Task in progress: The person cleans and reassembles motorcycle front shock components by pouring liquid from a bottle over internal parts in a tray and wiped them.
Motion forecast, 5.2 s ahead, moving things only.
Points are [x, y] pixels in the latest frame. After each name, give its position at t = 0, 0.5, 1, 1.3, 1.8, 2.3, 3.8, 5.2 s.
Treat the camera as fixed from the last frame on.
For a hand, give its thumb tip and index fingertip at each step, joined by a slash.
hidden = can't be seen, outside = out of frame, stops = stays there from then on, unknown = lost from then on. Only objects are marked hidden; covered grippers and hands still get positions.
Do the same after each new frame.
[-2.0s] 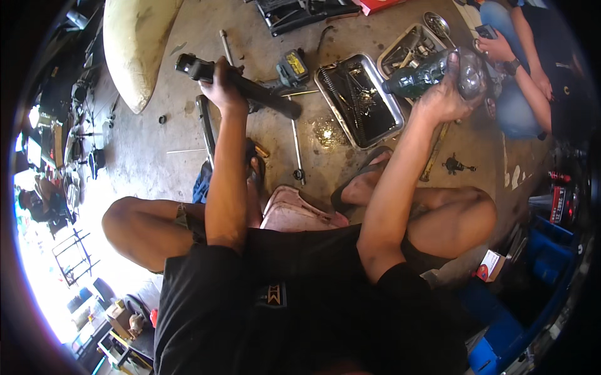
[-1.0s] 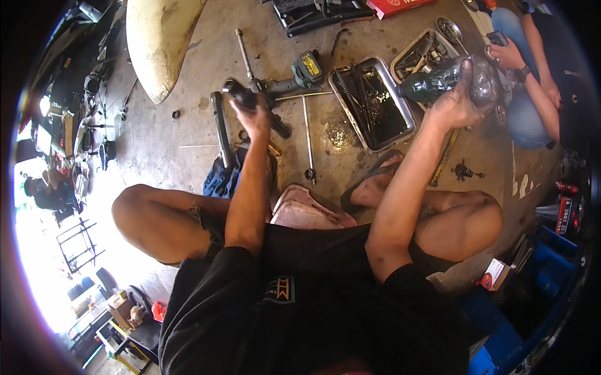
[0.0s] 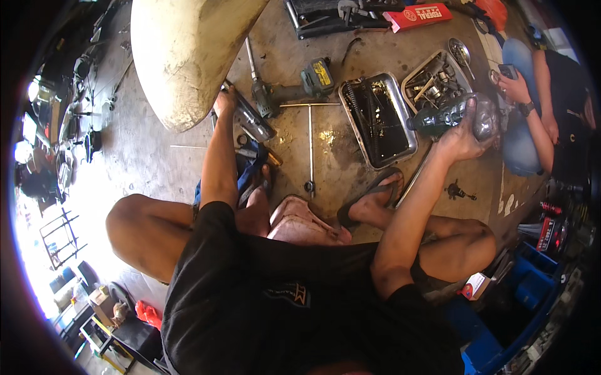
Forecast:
clear plastic bottle with green liquid: [455, 117] [457, 116] [469, 120] [469, 123] [465, 119] [460, 116] [461, 118] [442, 108]
dark fork outer tube: [226, 128] [221, 119] [325, 90] [367, 99] [269, 140] [269, 132] [272, 95] [205, 122]
left hand: [235, 89]/[217, 93] [229, 102]/[212, 95] [301, 89]/[295, 64] [332, 102]/[329, 67] [266, 147]/[276, 119] [279, 136]/[284, 132] [287, 91]/[274, 78] [191, 166]/[185, 175]
right hand: [472, 98]/[488, 112] [476, 98]/[491, 113] [485, 107]/[500, 120] [484, 109]/[500, 125] [476, 102]/[494, 116] [473, 98]/[492, 114] [476, 99]/[495, 113] [463, 91]/[477, 102]

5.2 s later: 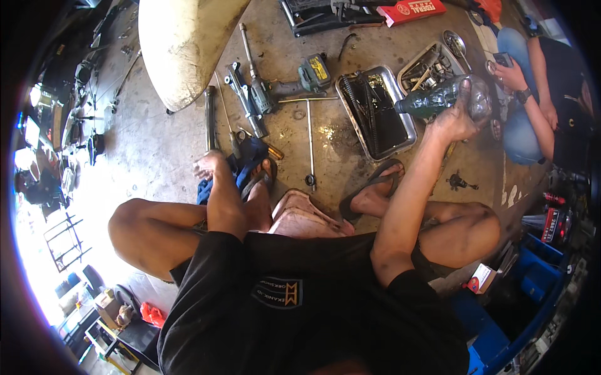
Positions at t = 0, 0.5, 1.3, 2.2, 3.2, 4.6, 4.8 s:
clear plastic bottle with green liquid: [444, 98] [467, 115] [481, 132] [472, 96] [456, 103] [431, 89] [454, 103]
small dark fork part: hidden hidden [307, 107] [410, 126] [393, 129] hidden hidden
left hand: [202, 158]/[196, 166] [296, 139]/[298, 126] [318, 112]/[312, 105] [412, 119]/[416, 123] [399, 123]/[399, 131] [383, 117]/[387, 117] [400, 118]/[399, 130]
right hand: [464, 80]/[479, 92] [485, 101]/[500, 115] [496, 119]/[511, 135] [477, 81]/[497, 80] [448, 94]/[476, 90] [425, 86]/[451, 72] [448, 96]/[476, 88]

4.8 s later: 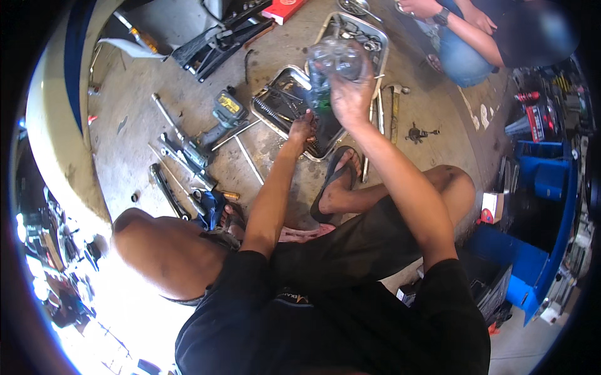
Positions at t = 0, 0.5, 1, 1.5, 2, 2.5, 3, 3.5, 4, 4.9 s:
clear plastic bottle with green liquid: [331, 75] [329, 72] [329, 73] [326, 71] [330, 68] [335, 67] [332, 68] [334, 67] [338, 64] [350, 63]
left hand: [310, 109]/[315, 120] [298, 107]/[310, 123] [306, 114]/[314, 117] [319, 117]/[321, 116] [325, 113]/[323, 113] [326, 115]/[328, 113] [323, 115]/[326, 113] [326, 116]/[328, 113] [321, 112]/[323, 111] [325, 122]/[326, 111]
right hand: [320, 73]/[346, 44] [317, 67]/[346, 42] [318, 67]/[342, 44] [315, 64]/[342, 39] [319, 58]/[342, 37] [324, 61]/[346, 37] [321, 57]/[344, 38] [325, 54]/[347, 37] [333, 49]/[352, 34] [347, 40]/[368, 27]

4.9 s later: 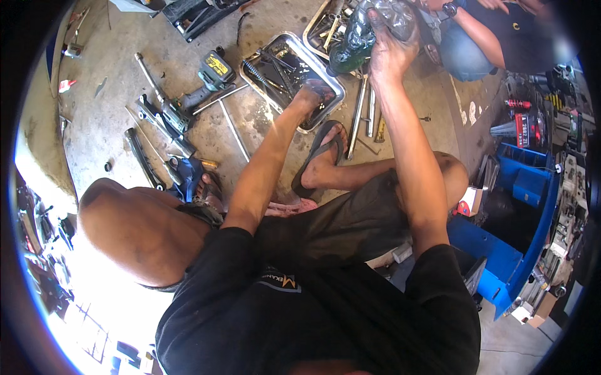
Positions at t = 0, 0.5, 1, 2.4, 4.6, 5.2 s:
clear plastic bottle with green liquid: [371, 36] [377, 35] [377, 40] [386, 47] [373, 51] [368, 47]
left hand: [321, 95]/[324, 84] [323, 89]/[325, 86] [329, 92]/[324, 87] [319, 86]/[324, 98] [327, 85]/[335, 89] [315, 81]/[324, 78]
right hand: [374, 13]/[395, 6] [378, 12]/[405, 7] [381, 18]/[404, 12] [396, 28]/[420, 24] [379, 32]/[402, 23] [375, 29]/[394, 22]

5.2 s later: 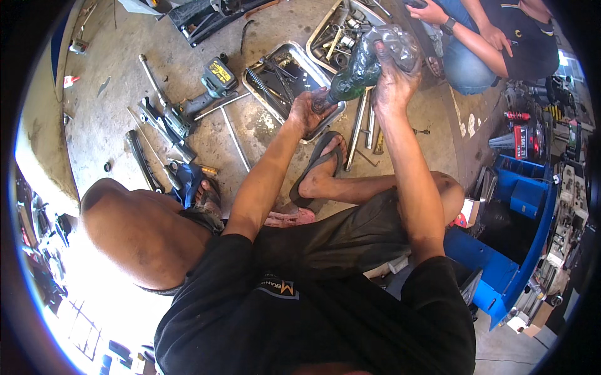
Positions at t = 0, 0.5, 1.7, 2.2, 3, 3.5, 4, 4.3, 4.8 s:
clear plastic bottle with green liquid: [371, 62] [371, 62] [380, 58] [380, 57] [377, 59] [374, 57] [385, 77] [365, 86] [367, 98]
small dark fork part: [318, 105] [318, 103] [329, 102] [326, 100] [328, 103] [328, 101] [333, 89] [317, 82] [312, 92]
left hand: [317, 92]/[326, 90] [316, 98]/[321, 91] [329, 99]/[333, 94] [334, 104]/[333, 95] [333, 101]/[332, 96] [331, 98]/[334, 95] [338, 83]/[337, 88] [323, 74]/[321, 82] [317, 78]/[321, 88]
right hand: [379, 44]/[398, 37] [375, 44]/[398, 36] [381, 41]/[408, 33] [377, 42]/[406, 33] [374, 45]/[402, 33] [377, 42]/[403, 33] [396, 63]/[397, 62] [364, 89]/[388, 62] [370, 114]/[371, 85]

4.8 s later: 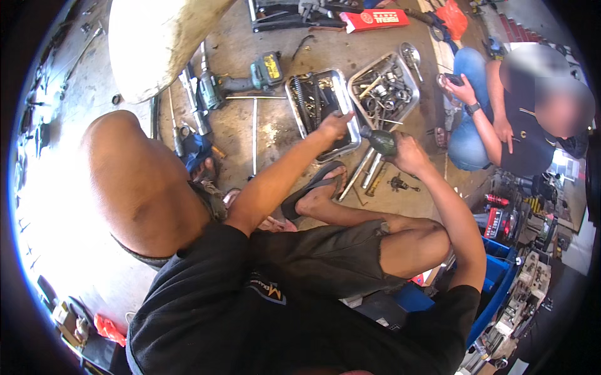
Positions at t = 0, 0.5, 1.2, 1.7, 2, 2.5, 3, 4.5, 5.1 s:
clear plastic bottle with green liquid: [387, 143] [371, 139] [367, 126] [366, 129] [365, 126] [364, 127] [369, 128] [373, 124] [374, 134]
small dark fork part: [341, 120] [335, 124] [326, 120] [329, 122] [330, 124] [322, 121] [327, 122] hidden hidden
left hand: [352, 111]/[348, 120] [339, 118]/[345, 116] [325, 107]/[334, 116] [329, 111]/[338, 114] [331, 115]/[336, 117] [325, 111]/[329, 114] [327, 113]/[334, 114] [338, 126]/[336, 121] [333, 122]/[336, 122]
right hand: [384, 157]/[393, 134] [381, 144]/[383, 139] [378, 130]/[377, 131] [378, 129]/[376, 129] [377, 127]/[376, 126] [376, 129]/[375, 128] [378, 127]/[377, 129] [382, 122]/[384, 125] [379, 129]/[378, 128]

